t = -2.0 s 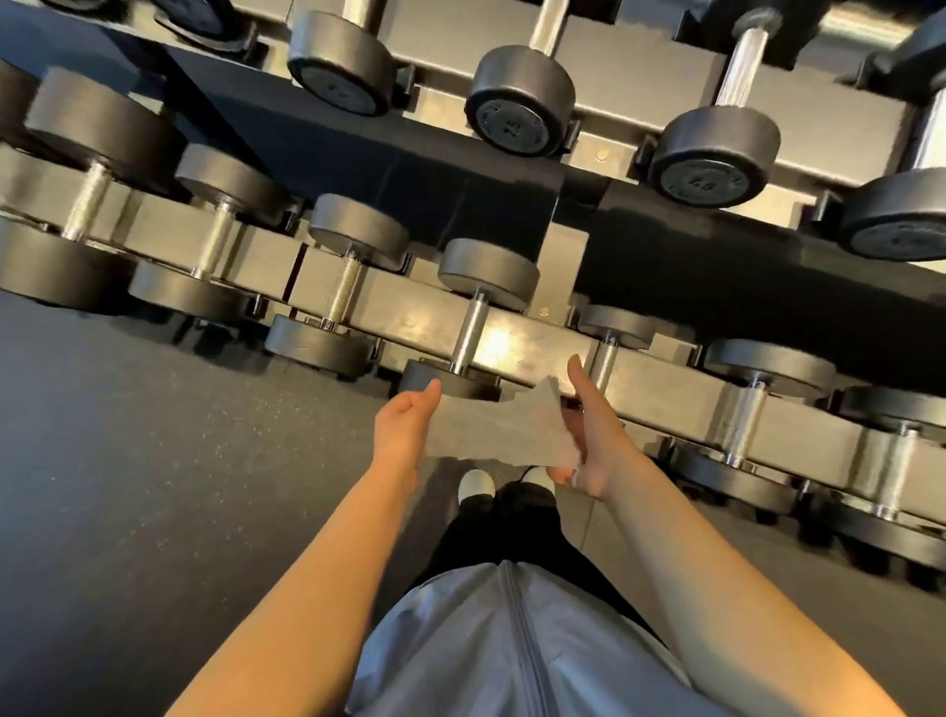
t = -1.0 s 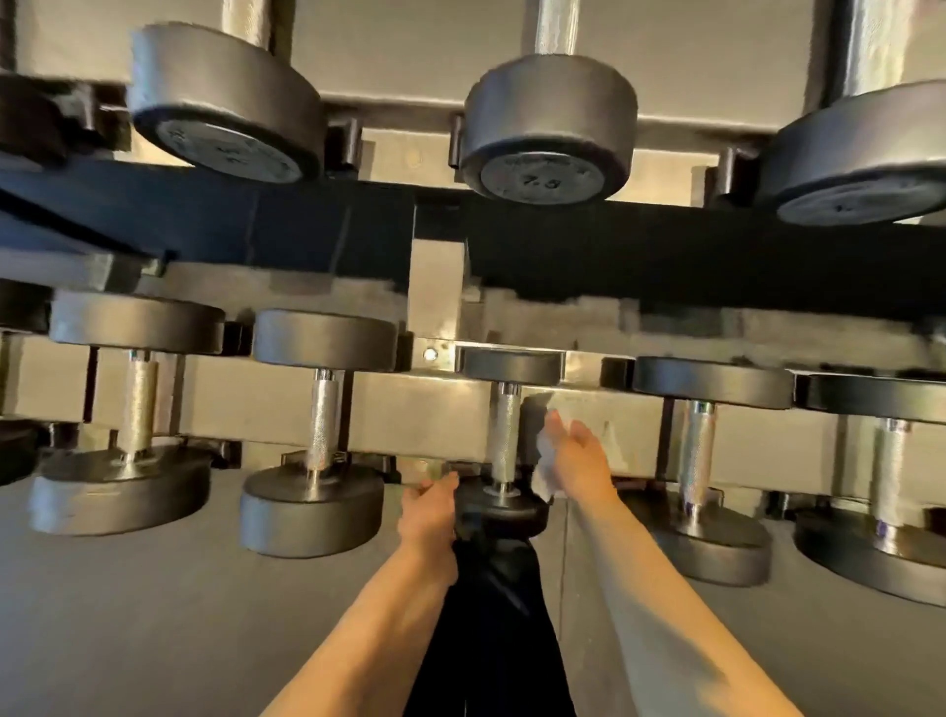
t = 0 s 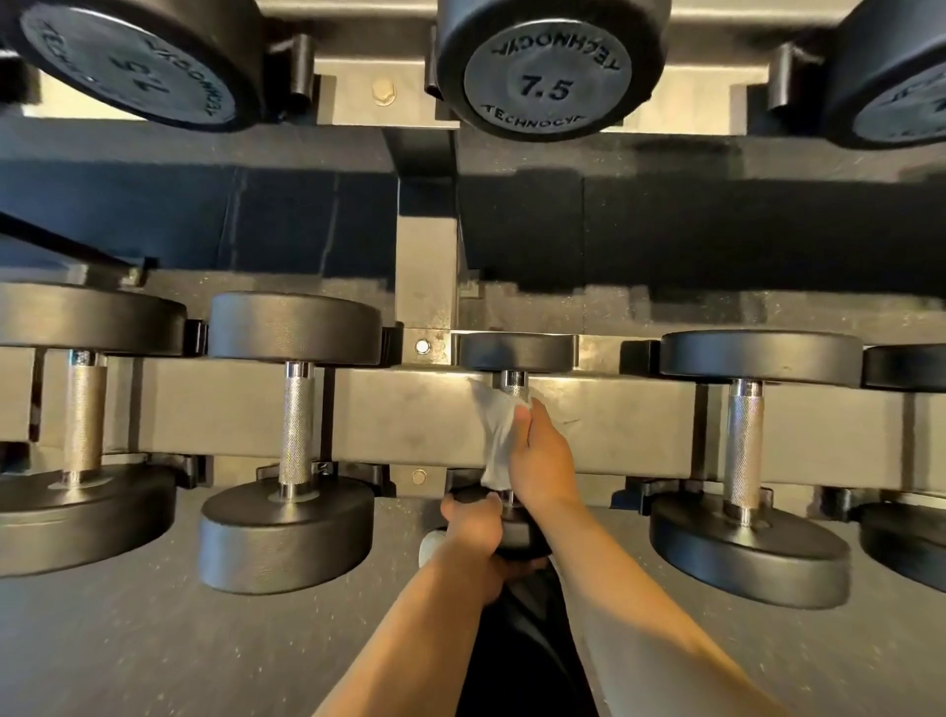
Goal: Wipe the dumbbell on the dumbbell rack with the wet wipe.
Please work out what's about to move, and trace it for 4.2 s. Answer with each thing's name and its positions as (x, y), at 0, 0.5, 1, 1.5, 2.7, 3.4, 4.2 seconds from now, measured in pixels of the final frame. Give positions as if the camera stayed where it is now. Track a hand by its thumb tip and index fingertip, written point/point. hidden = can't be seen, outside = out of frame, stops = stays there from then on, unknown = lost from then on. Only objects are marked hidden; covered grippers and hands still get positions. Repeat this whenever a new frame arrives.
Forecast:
white wet wipe: (506, 430) (522, 425) (533, 436) (520, 463) (545, 468) (531, 482) (538, 457)
left hand: (499, 500)/(473, 494) (494, 502)/(467, 491) (497, 501)/(474, 493) (482, 498)/(476, 488) stops
right hand: (522, 405)/(518, 394) (547, 416)/(530, 402) (522, 455)/(527, 467) (515, 502)/(482, 499) (516, 505)/(479, 507) (553, 486)/(521, 498) (537, 469)/(521, 452)

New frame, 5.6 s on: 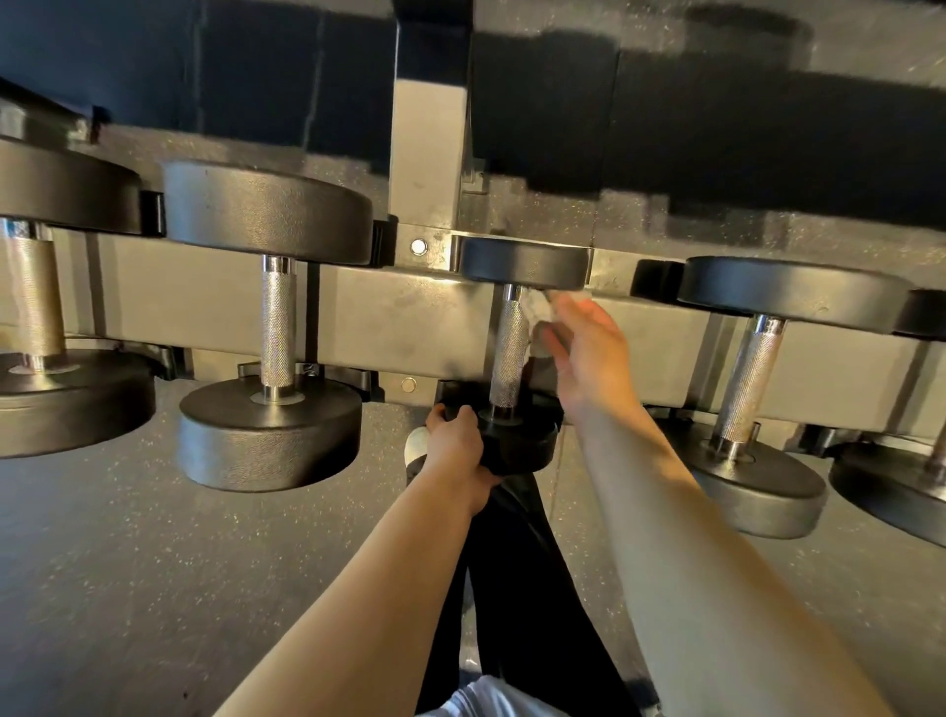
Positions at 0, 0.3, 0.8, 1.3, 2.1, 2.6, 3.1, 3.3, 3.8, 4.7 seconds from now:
white wet wipe: (537, 309) (524, 309) (510, 311) (510, 378) (531, 331) (537, 312) (520, 305) (504, 295) (509, 368) (496, 372)
right hand: (551, 305)/(552, 305) (531, 308)/(521, 318) (515, 304)/(513, 310) (494, 406)/(485, 418) (526, 335)/(523, 312) (505, 339)/(509, 318) (519, 327)/(513, 288) (476, 313)/(492, 280) (508, 387)/(500, 385) (533, 373)/(474, 365)

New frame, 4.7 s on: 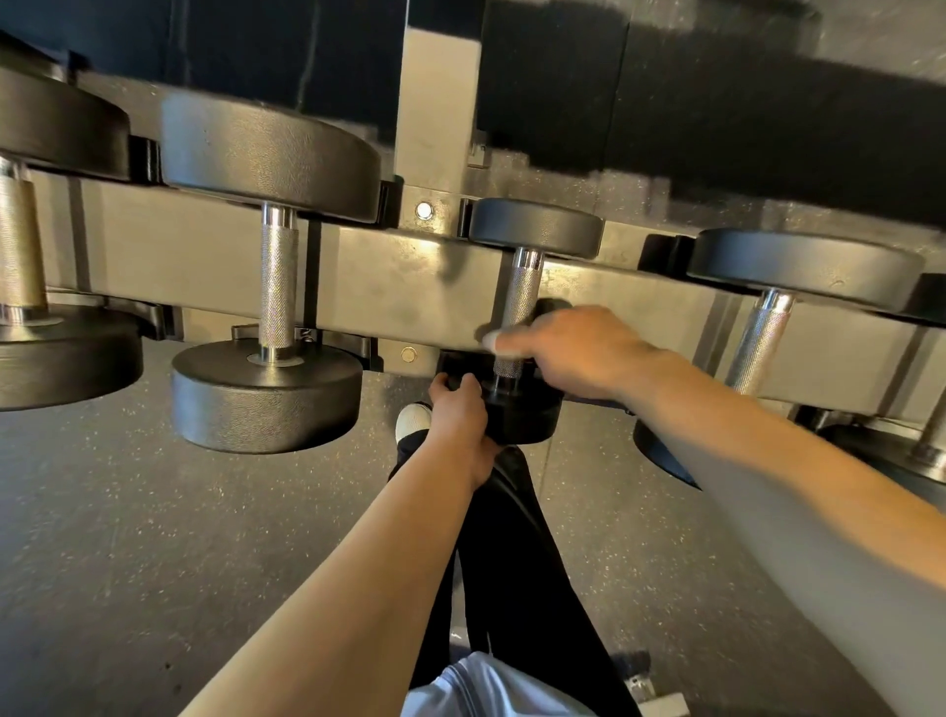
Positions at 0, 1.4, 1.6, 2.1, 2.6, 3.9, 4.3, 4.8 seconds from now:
white wet wipe: (501, 340) (558, 355) (543, 306) (544, 318) (505, 339) hidden hidden (465, 377)
left hand: (471, 380)/(454, 370) (469, 383)/(457, 373) (470, 381)/(459, 372) (470, 384)/(457, 373) (471, 386)/(455, 373) (472, 382)/(449, 373) (470, 377)/(456, 369) (369, 402)/(383, 395)
right hand: (539, 342)/(479, 332) (568, 323)/(558, 286) (546, 296)/(539, 277) (552, 310)/(523, 292) (516, 341)/(496, 334) (490, 327)/(488, 312) (487, 348)/(479, 350) (474, 373)/(456, 383)

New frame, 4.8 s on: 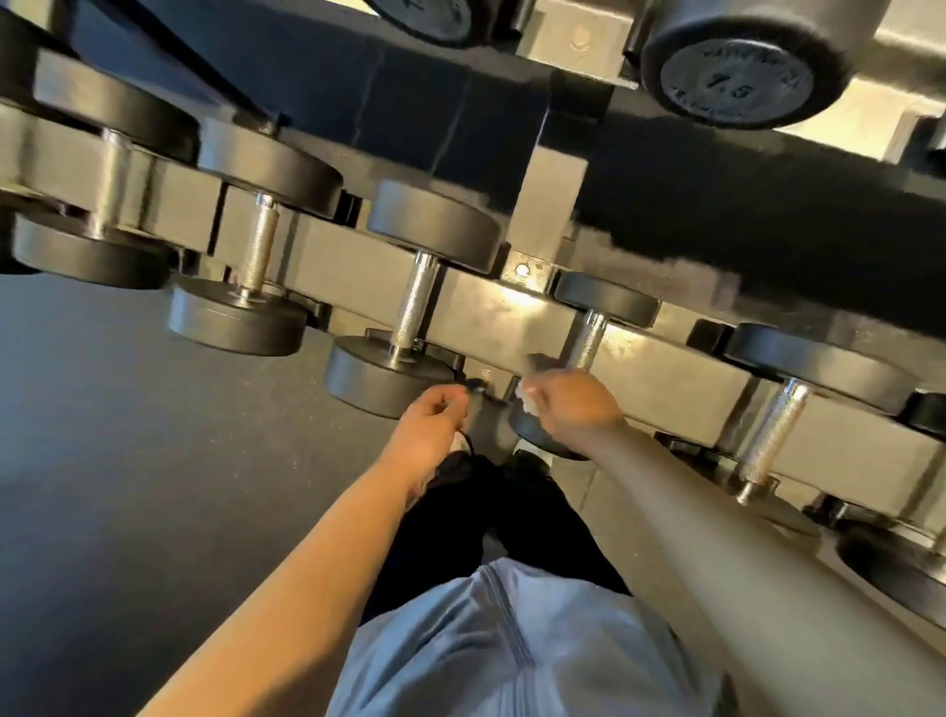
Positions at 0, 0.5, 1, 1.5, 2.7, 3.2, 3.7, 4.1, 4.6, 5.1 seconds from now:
white wet wipe: (528, 395) (408, 325) (399, 321) (414, 274) (422, 274) (427, 269) (436, 286) (413, 338) (371, 321) (377, 339)
left hand: (459, 395)/(468, 393) (221, 371)/(226, 368) (269, 312)/(273, 309) (382, 350)/(342, 336) (377, 354)/(351, 340) (377, 354)/(349, 339) (376, 356)/(346, 341) (375, 355)/(345, 340) (362, 345)/(351, 341) (355, 347)/(354, 345)
right hand: (535, 393)/(520, 398) (418, 329)/(427, 299) (390, 321)/(408, 315) (417, 277)/(420, 279) (429, 267)/(423, 274) (427, 261)/(417, 266) (432, 276)/(427, 273) (403, 328)/(408, 334) (368, 323)/(384, 334) (382, 349)/(386, 353)

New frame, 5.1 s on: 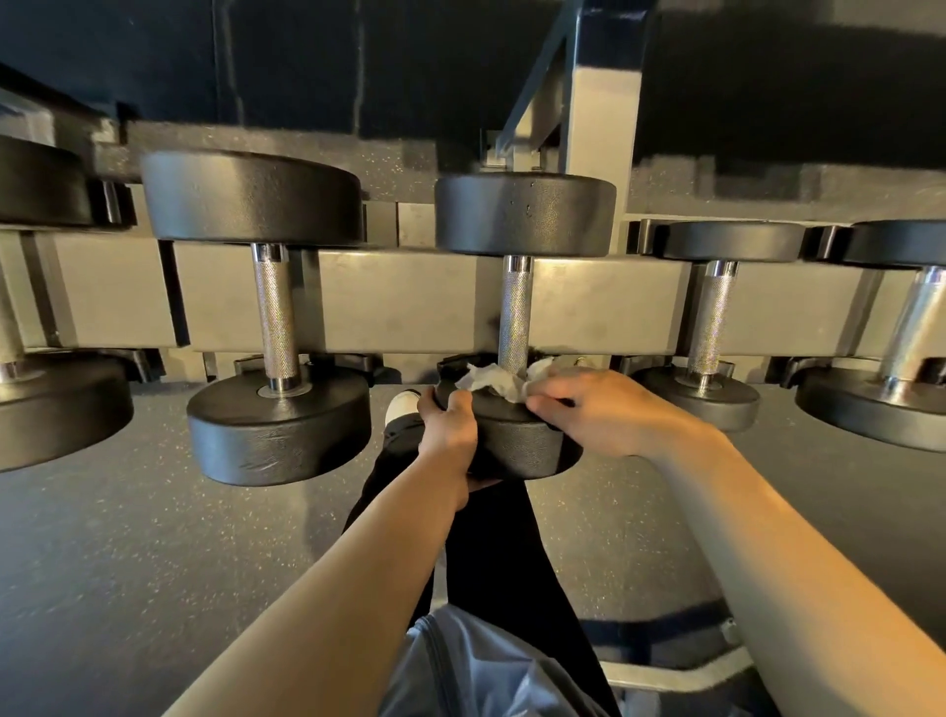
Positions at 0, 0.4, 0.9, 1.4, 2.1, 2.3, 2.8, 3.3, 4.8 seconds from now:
white wet wipe: (503, 381) (469, 370) (513, 384) (515, 384) (527, 385) (520, 387) (523, 383) (510, 373) (532, 324)
left hand: (457, 395)/(438, 389) (458, 396)/(437, 395) (456, 396)/(446, 394) (462, 390)/(448, 395) (496, 394)/(468, 415) (495, 390)/(474, 413) (487, 392)/(467, 407) (483, 394)/(436, 402) (480, 397)/(436, 401)
right hand: (527, 395)/(513, 392) (472, 366)/(491, 379) (530, 370)/(537, 380) (518, 381)/(523, 390) (539, 383)/(538, 395) (536, 389)/(531, 394) (534, 372)/(534, 391) (506, 342)/(516, 323) (537, 322)/(523, 318)

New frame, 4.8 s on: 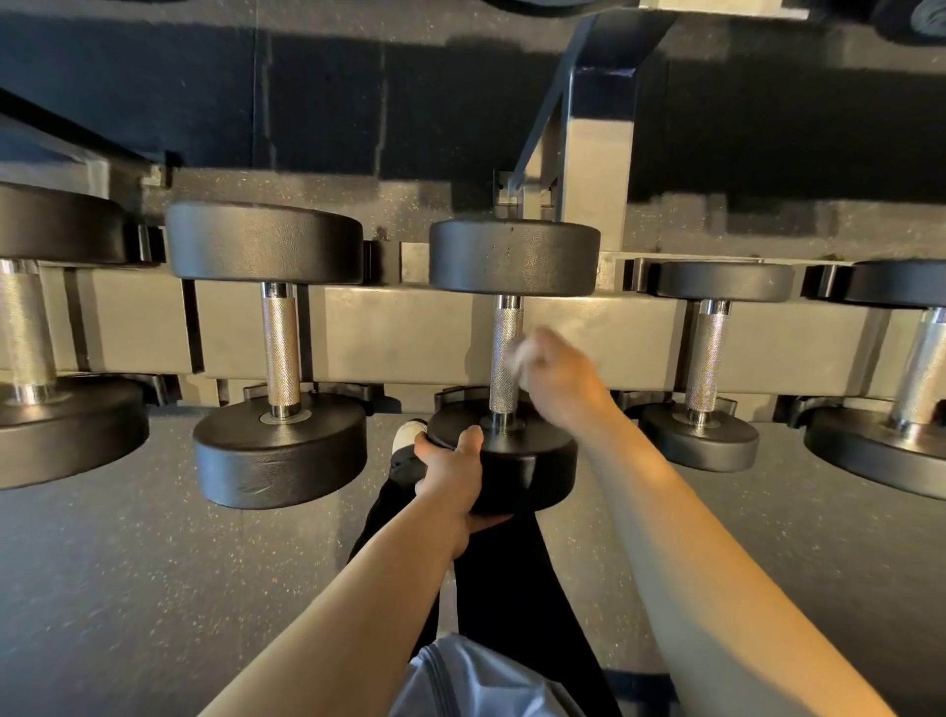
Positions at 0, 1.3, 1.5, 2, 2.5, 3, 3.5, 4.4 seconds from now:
white wet wipe: (522, 359) (512, 429) (491, 447) (498, 434) (521, 400) (475, 403) (451, 432) (502, 350)
left hand: (473, 429)/(432, 432) (479, 385)/(496, 386) (494, 444)/(507, 417) (427, 417)/(421, 414) (484, 412)/(451, 422) (464, 401)/(463, 390) (457, 410)/(459, 393) (448, 404)/(446, 391)
right hand: (526, 357)/(514, 353) (521, 414)/(498, 385) (493, 448)/(469, 399) (547, 402)/(542, 401) (547, 326)/(535, 378) (497, 321)/(505, 380) (471, 426)/(492, 409) (493, 364)/(501, 361)

